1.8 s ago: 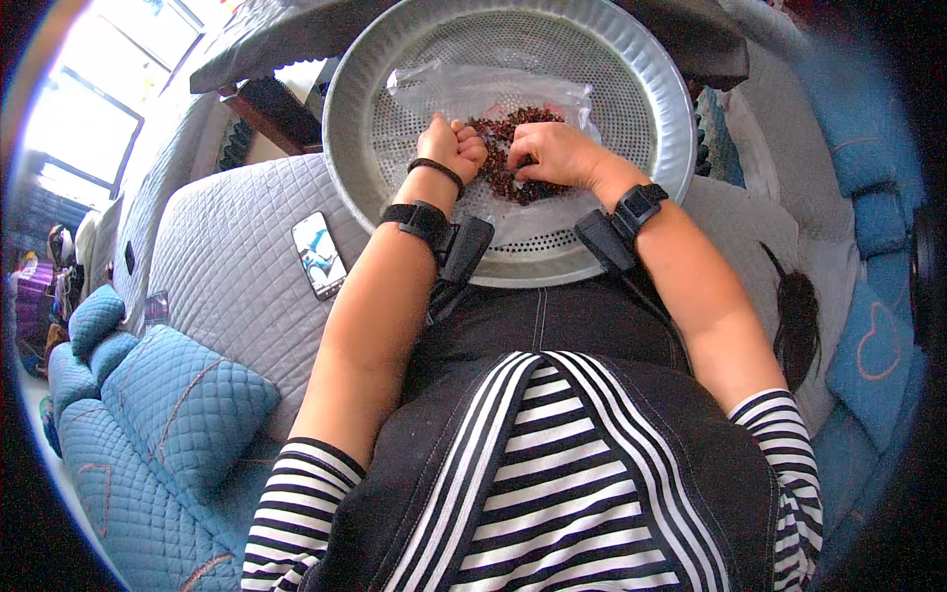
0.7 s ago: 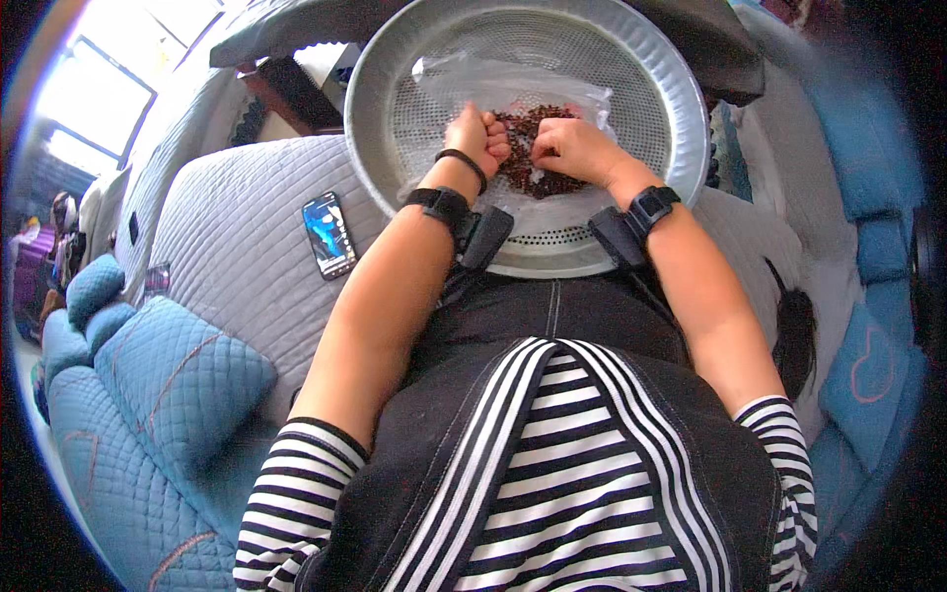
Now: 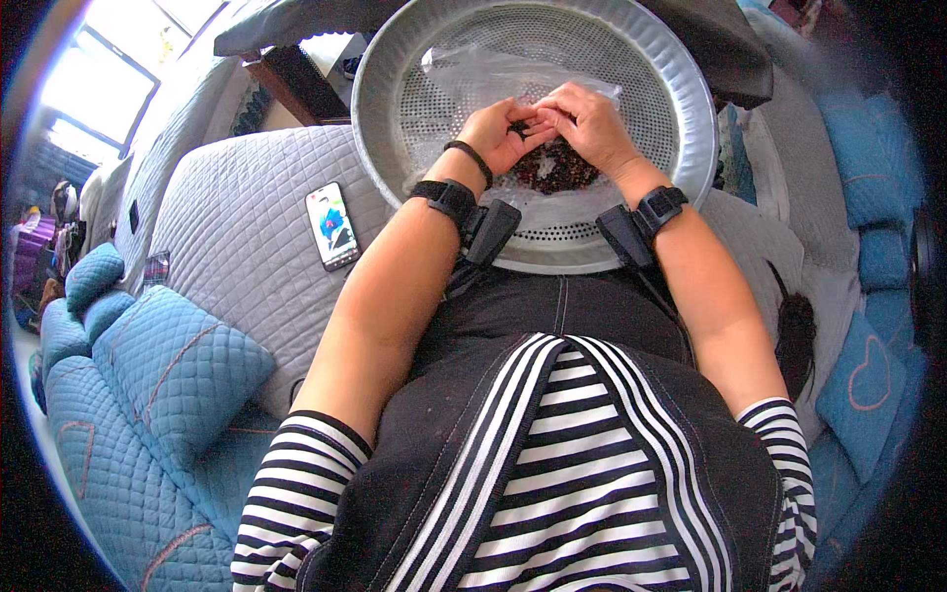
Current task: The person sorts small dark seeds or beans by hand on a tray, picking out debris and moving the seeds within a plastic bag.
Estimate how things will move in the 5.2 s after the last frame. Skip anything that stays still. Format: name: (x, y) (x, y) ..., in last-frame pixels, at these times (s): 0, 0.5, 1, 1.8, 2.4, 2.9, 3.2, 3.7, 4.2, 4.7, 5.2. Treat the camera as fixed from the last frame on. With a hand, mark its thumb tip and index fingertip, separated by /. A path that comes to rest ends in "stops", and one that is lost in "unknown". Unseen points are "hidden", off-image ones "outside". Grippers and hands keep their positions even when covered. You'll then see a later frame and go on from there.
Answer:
small handful of dark seeds: (518, 127) (503, 118) (506, 118) (526, 121) (482, 127) (482, 130) (482, 129) (504, 126) (504, 126) (476, 132) (469, 127)
left hand: (516, 102)/(537, 108) (498, 96)/(520, 97) (499, 95)/(522, 96) (522, 97)/(543, 103) (478, 103)/(499, 107) (475, 103)/(499, 109) (476, 104)/(499, 109) (501, 105)/(520, 107) (497, 99)/(521, 106) (473, 105)/(495, 112) (464, 103)/(486, 105)
right hand: (547, 111)/(546, 103) (551, 129)/(554, 122) (551, 159)/(557, 147) (568, 159)/(571, 148) (536, 147)/(534, 141) (538, 148)/(537, 141) (538, 167)/(536, 158) (552, 170)/(552, 162) (548, 127)/(551, 122) (522, 130)/(518, 122) (526, 166)/(521, 150)

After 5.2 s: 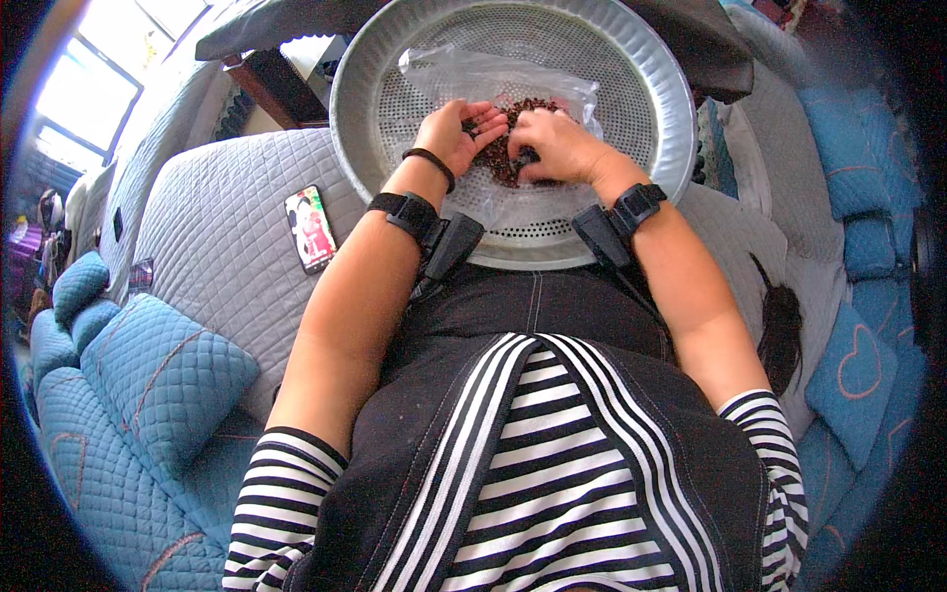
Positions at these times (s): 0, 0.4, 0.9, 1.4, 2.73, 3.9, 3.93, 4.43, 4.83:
small handful of dark seeds: (469, 127) (466, 126) (461, 127) (465, 129) (470, 128) (479, 133) (479, 133) (490, 135) (474, 129)
left hand: (464, 102)/(486, 105) (461, 102)/(483, 105) (456, 102)/(479, 107) (458, 104)/(481, 108) (462, 102)/(485, 105) (480, 106)/(502, 112) (479, 106)/(500, 112) (488, 109)/(506, 116) (471, 104)/(493, 110)
right hand: (526, 166)/(521, 150) (515, 149)/(538, 163) (518, 112)/(519, 113) (527, 163)/(524, 152) (519, 157)/(519, 144) (506, 119)/(509, 111) (508, 121)/(512, 113) (515, 121)/(512, 113) (521, 146)/(524, 136)

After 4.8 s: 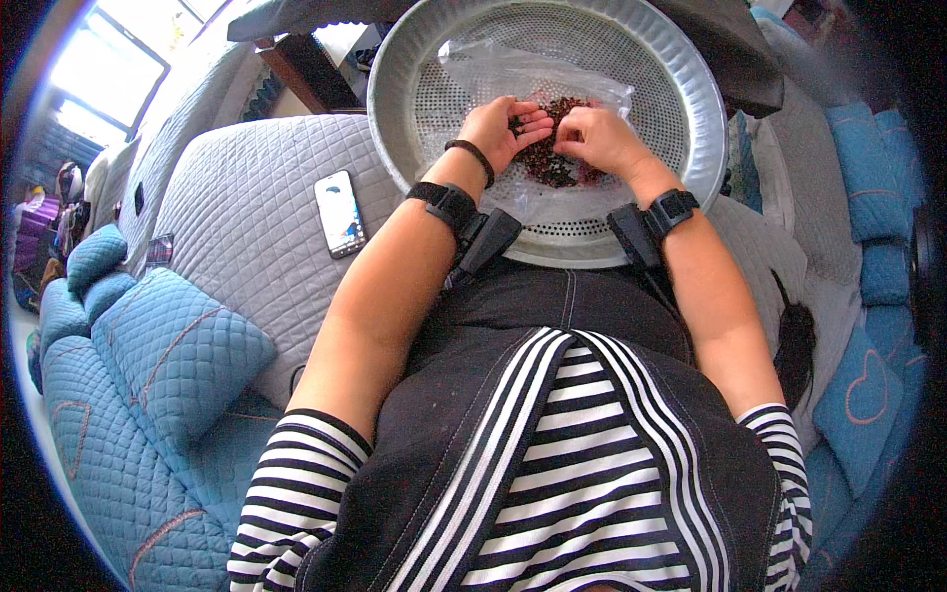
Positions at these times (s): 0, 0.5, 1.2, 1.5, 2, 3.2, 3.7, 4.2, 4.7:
right hand: (561, 146)/(564, 136) (556, 161)/(557, 148) (557, 110)/(559, 106) (554, 118)/(555, 111) (537, 144)/(533, 133) (555, 116)/(554, 107) (551, 143)/(556, 136) (546, 194)/(548, 192) (548, 164)/(554, 165)

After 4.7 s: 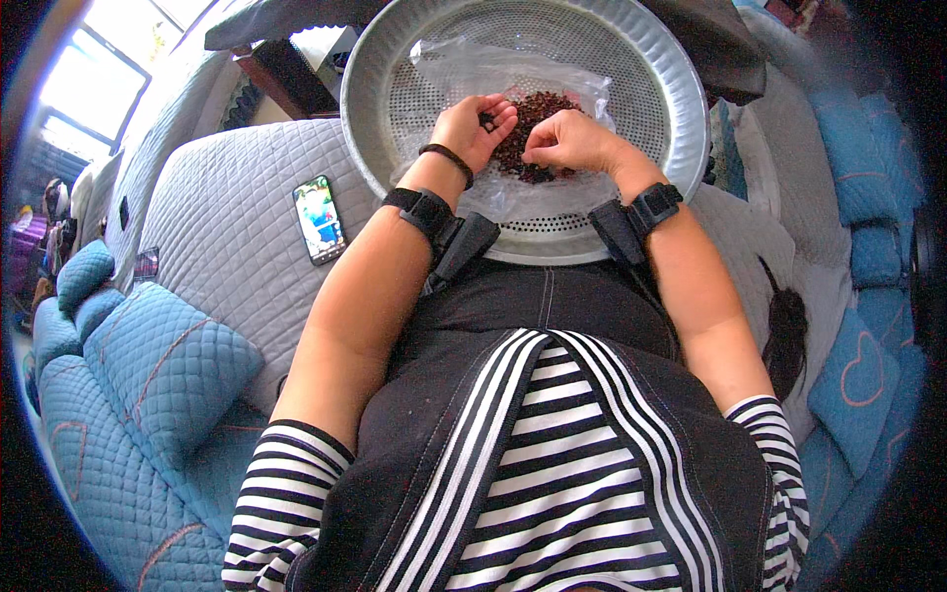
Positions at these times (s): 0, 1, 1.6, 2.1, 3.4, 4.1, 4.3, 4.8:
left hand: (483, 100)/(497, 98) (482, 99)/(496, 98) (484, 99)/(498, 98) (502, 101)/(522, 106) (487, 97)/(507, 101) (493, 100)/(511, 103) (487, 97)/(505, 100) (486, 97)/(500, 100)
right hand: (524, 160)/(531, 160) (546, 158)/(543, 146) (539, 137)/(542, 130) (533, 110)/(534, 103) (541, 160)/(538, 149) (531, 120)/(534, 112) (529, 154)/(532, 143) (537, 138)/(536, 130)

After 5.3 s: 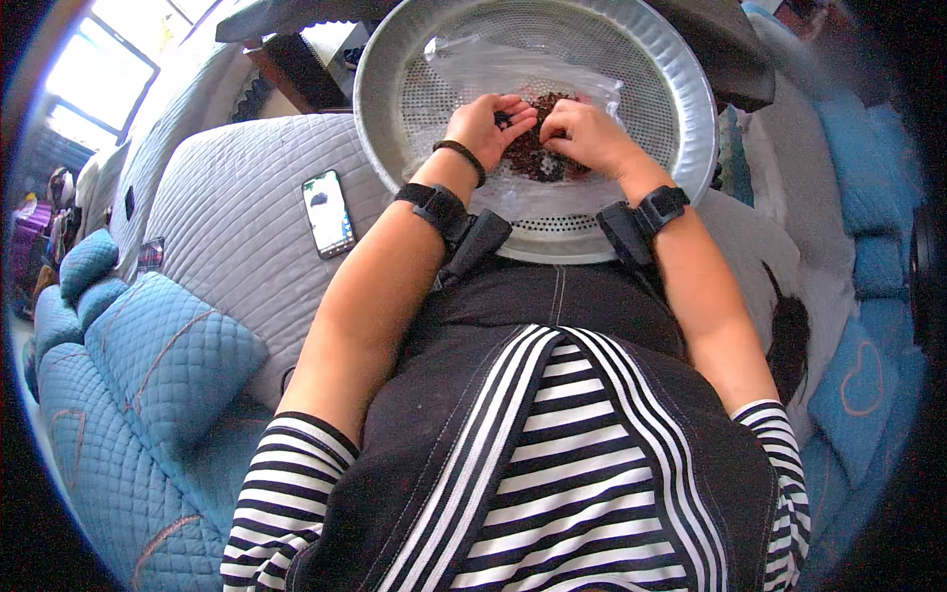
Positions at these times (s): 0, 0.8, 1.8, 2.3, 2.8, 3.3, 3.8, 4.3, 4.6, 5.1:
right hand: (549, 150)/(545, 141) (544, 171)/(550, 153) (547, 116)/(550, 109) (544, 121)/(542, 112) (540, 146)/(544, 135) (543, 146)/(542, 136) (551, 165)/(544, 159) (558, 187)/(546, 167) (553, 179)/(547, 168) (548, 121)/(553, 114)

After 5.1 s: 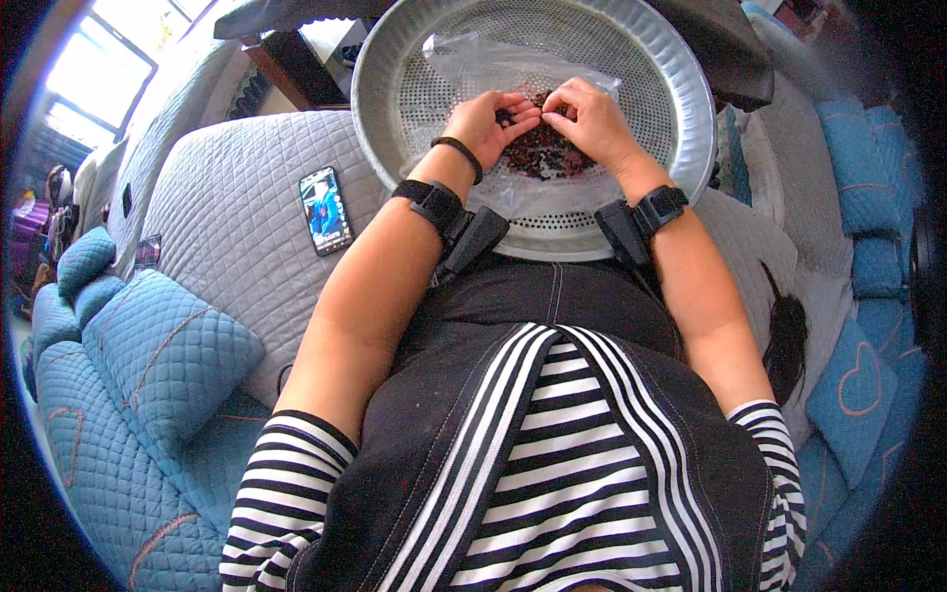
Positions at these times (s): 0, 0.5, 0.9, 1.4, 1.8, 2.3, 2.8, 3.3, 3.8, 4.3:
left hand: (502, 94)/(520, 97) (506, 95)/(524, 100) (516, 99)/(531, 105) (521, 98)/(537, 103) (508, 94)/(527, 98) (496, 95)/(516, 99) (503, 95)/(523, 100) (514, 98)/(531, 104) (500, 96)/(518, 100) (499, 97)/(517, 101)
right hand: (549, 118)/(554, 111) (550, 107)/(558, 103) (551, 111)/(556, 104) (548, 106)/(554, 100) (544, 125)/(545, 116) (552, 180)/(550, 164) (547, 148)/(551, 141) (546, 109)/(545, 104) (547, 140)/(550, 133) (555, 166)/(550, 154)

